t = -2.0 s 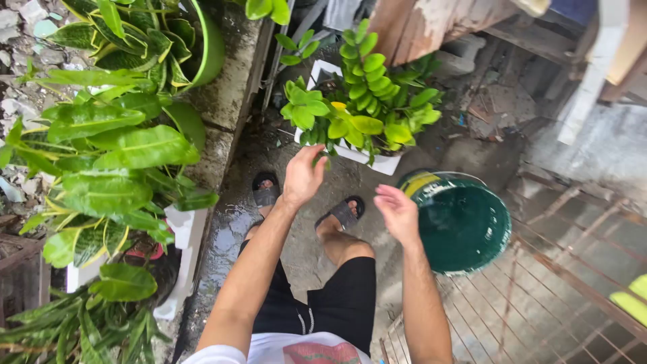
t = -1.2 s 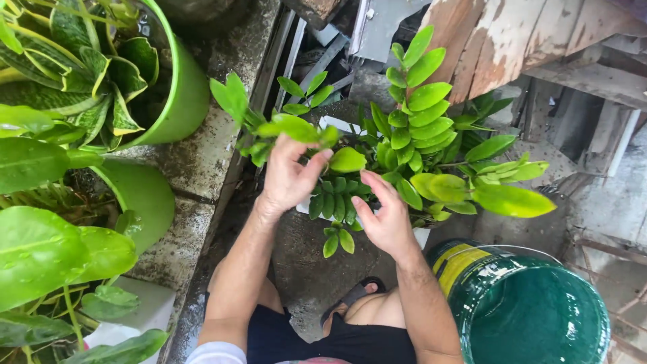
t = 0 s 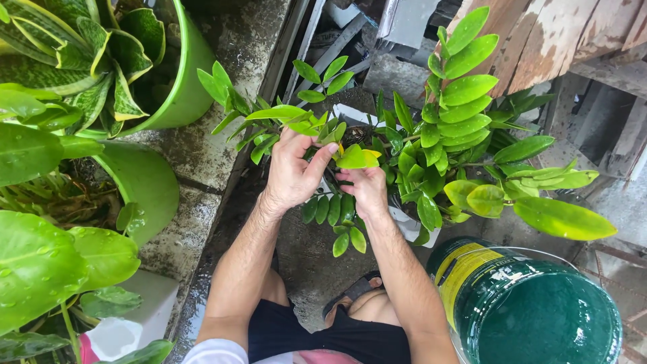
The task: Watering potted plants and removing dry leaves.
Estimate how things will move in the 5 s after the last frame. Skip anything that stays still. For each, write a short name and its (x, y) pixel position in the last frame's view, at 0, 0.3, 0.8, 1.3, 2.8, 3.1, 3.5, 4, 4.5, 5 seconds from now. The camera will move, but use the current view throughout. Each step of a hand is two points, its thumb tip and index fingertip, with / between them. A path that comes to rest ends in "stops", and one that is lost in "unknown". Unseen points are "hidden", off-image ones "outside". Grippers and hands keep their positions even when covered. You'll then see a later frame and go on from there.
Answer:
small yellow leaf: (371, 154) (371, 154) (371, 154) (351, 169) (371, 247) (424, 260) hidden hidden hidden hidden
left hand: (331, 148)/(325, 141) (332, 149)/(325, 139) (343, 181)/(338, 168) (319, 178)/(324, 171) (313, 181)/(315, 173) (310, 191)/(314, 176) (309, 182)/(307, 175) (310, 192)/(310, 178) (320, 206)/(328, 195) (322, 204)/(331, 192)
right hand: (350, 164)/(344, 164) (349, 163)/(344, 162) (349, 171)/(351, 162) (332, 180)/(330, 176) (381, 262)/(375, 250) (424, 277)/(425, 270) (466, 238)/(473, 237) (351, 235)/(347, 223) (326, 183)/(322, 168) (343, 187)/(338, 187)

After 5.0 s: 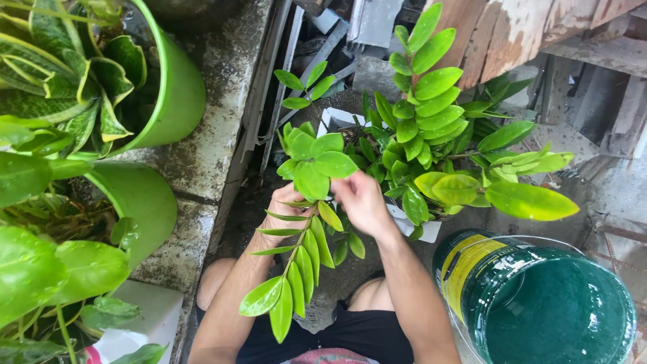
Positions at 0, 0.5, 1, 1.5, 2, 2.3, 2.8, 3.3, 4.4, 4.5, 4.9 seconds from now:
left hand: (317, 202)/(324, 189) (304, 212)/(309, 194) (318, 218)/(322, 200) (330, 209)/(327, 182) (329, 201)/(305, 194) (328, 201)/(325, 191) (320, 201)/(325, 195) (323, 197)/(324, 191) (301, 185)/(305, 173) (303, 183)/(308, 171) (309, 178)/(311, 169)
right hand: (336, 183)/(331, 184) (461, 226)/(468, 227) (371, 243)/(366, 232) (332, 206)/(327, 181) (338, 183)/(332, 175) (338, 184)/(331, 181) (331, 177)/(326, 174) (338, 187)/(329, 188) (444, 243)/(443, 231) (394, 254)/(392, 242) (333, 176)/(329, 164)

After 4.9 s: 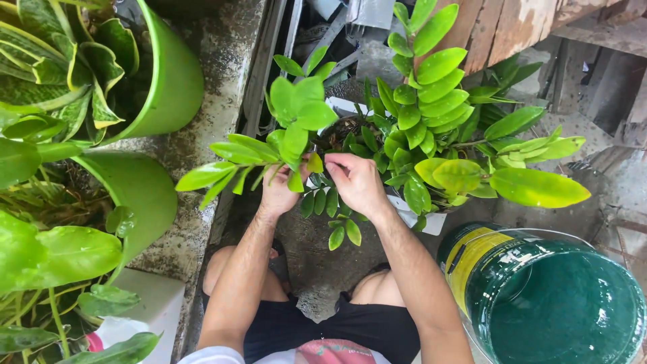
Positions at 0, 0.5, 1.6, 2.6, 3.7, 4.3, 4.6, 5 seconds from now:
yellow-green leaf: (314, 163) (353, 181) (356, 167) hidden hidden hidden hidden hidden
left hand: (309, 168)/(311, 159) (324, 192)/(325, 179) (322, 193)/(324, 178) (312, 217)/(329, 197) (347, 201)/(344, 194) (341, 192)/(338, 189) (341, 192)/(337, 186) (341, 192)/(340, 183)
right hand: (332, 165)/(328, 153) (328, 193)/(335, 179) (338, 181)/(333, 183) (446, 235)/(448, 223) (349, 197)/(359, 197) (344, 193)/(350, 191) (344, 190)/(350, 189) (346, 185)/(356, 185)

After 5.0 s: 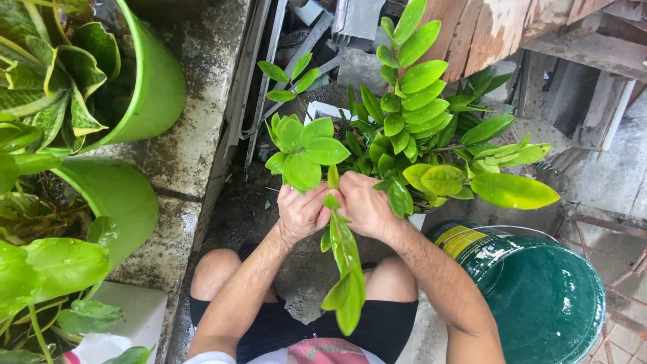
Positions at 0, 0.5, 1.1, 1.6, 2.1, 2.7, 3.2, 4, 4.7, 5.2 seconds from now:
small green leaf: (333, 176) (378, 209) hidden hidden hidden hidden hidden hidden hidden hidden
left hand: (328, 198)/(328, 190) (317, 195)/(318, 184) (316, 191)/(311, 175) (322, 244)/(319, 227) (314, 232)/(321, 219) (333, 231)/(334, 221) (315, 240)/(317, 233) (382, 249)/(368, 224) (380, 280)/(377, 266) (391, 298)/(387, 280)
right hand: (333, 191)/(343, 192) (370, 225)/(370, 218) (441, 210)/(450, 210) (345, 253)/(348, 249) (349, 237)/(348, 216) (350, 238)/(347, 225) (360, 264)/(356, 242) (413, 210)/(403, 190) (366, 221)/(352, 205) (379, 232)/(364, 199)

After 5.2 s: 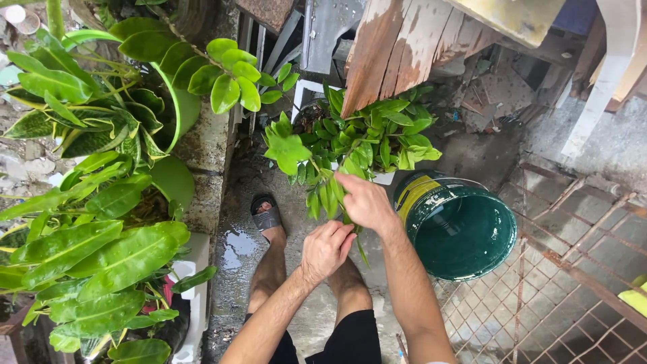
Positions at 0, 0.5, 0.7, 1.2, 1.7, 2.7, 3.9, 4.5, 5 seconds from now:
light blue plastic cup: (435, 212) (435, 212) (435, 212) (435, 212) (435, 212) (435, 212) (579, 270) outside (634, 196)
left hand: (353, 237)/(351, 227) (354, 236)/(351, 222) (360, 238)/(355, 223) (370, 240)/(365, 228) (354, 222)/(346, 208) (418, 261)/(408, 233) (529, 193)/(525, 184) (544, 69)/(505, 103) (529, 129)/(480, 167)
right hand: (350, 195)/(339, 173) (414, 119)/(421, 112) (404, 111)/(415, 88) (391, 105)/(390, 98) (417, 120)/(422, 112) (428, 232)/(439, 215) (569, 289)/(627, 250) (631, 191)/outside (539, 216)/outside

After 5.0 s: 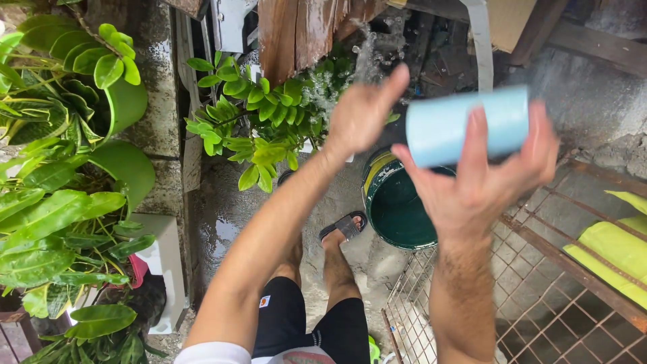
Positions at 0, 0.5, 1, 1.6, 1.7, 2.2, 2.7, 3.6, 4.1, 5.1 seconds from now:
light blue plastic cup: (467, 126) (421, 219) (411, 174) (418, 200) (437, 205) (398, 192) (305, 155) (474, 202) (409, 206) (434, 198)
left hand: (399, 79)/(375, 121) (380, 225)/(364, 201) (374, 217)/(363, 199) (378, 195)/(374, 192) (387, 185)/(387, 180) (348, 137)/(356, 144) (236, 99)/(254, 137) (390, 176)/(371, 173) (367, 215)/(358, 203) (379, 243)/(374, 235)
right hand: (402, 155)/(478, 113) (414, 220)/(436, 208) (400, 170)/(419, 165) (419, 212)/(427, 186) (434, 223)/(449, 190) (383, 235)/(405, 171) (277, 222)/(288, 133) (425, 226)/(486, 206) (395, 218)/(415, 194) (432, 212)/(436, 186)

